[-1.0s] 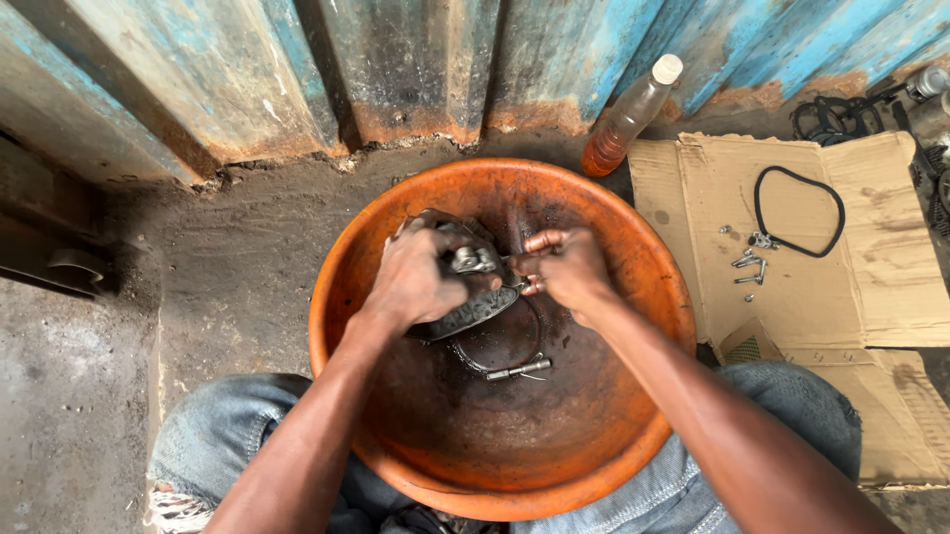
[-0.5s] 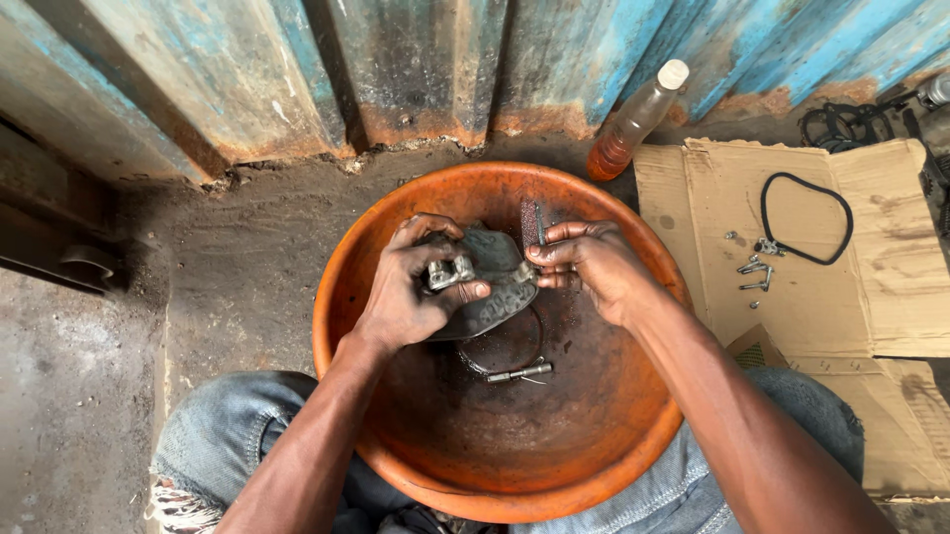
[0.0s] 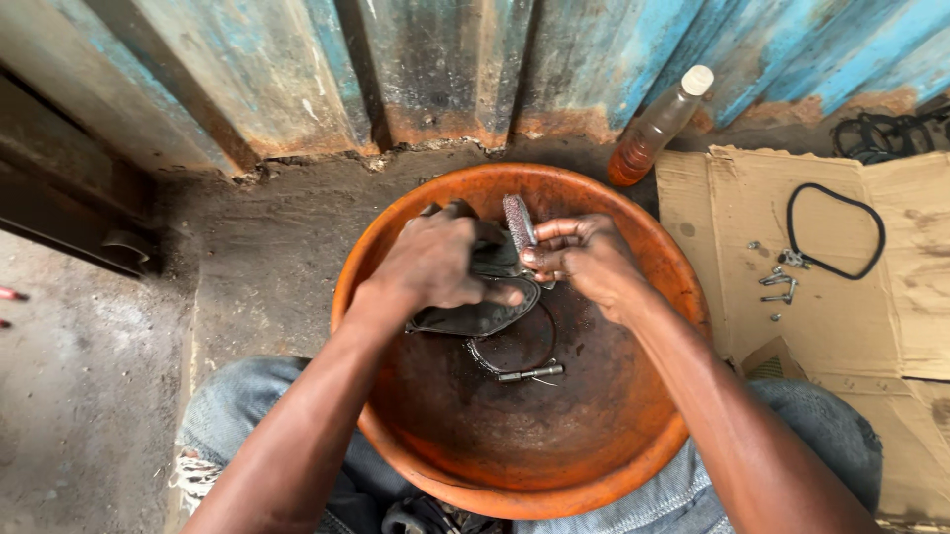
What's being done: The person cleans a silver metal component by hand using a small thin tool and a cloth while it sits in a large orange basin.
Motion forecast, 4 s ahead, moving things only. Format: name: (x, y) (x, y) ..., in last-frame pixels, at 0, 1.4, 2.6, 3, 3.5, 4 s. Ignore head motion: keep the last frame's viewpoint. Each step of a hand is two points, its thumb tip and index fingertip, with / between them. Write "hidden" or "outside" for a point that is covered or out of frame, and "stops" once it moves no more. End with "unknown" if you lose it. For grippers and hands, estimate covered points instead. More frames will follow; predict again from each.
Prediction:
dark silver metal engine cover: (472, 285) (477, 306) (489, 322) stops
small scrubbing brush: (520, 228) (518, 270) (521, 289) (518, 285) (521, 284) hidden
left hand: (509, 311)/(494, 245) (500, 310)/(503, 248) (527, 332)/(501, 275) (526, 325)/(498, 280) (526, 324)/(518, 262) (518, 322)/(494, 278)
right hand: (524, 259)/(523, 248) (543, 291)/(510, 256) (519, 287)/(515, 281) (514, 283)/(512, 271) (528, 286)/(522, 274) (511, 285)/(506, 274)

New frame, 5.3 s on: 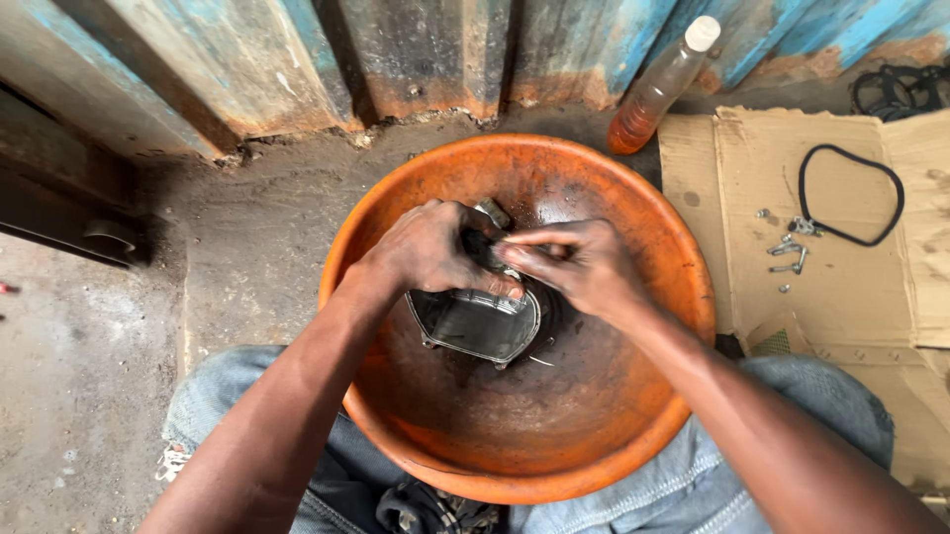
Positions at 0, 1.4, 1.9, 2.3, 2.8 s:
dark silver metal engine cover: (472, 304) (450, 315) (428, 273) (487, 283) (500, 281)
small scrubbing brush: (509, 261) (527, 262) (541, 244) (552, 230) (537, 283)
left hand: (512, 301)/(504, 249) (480, 284)/(455, 248) (452, 276)/(388, 227) (537, 321)/(465, 235) (540, 312)/(484, 261)
right hand: (518, 261)/(511, 250) (521, 240)/(514, 235) (522, 266)/(519, 265) (567, 248)/(535, 231) (555, 268)/(523, 262)

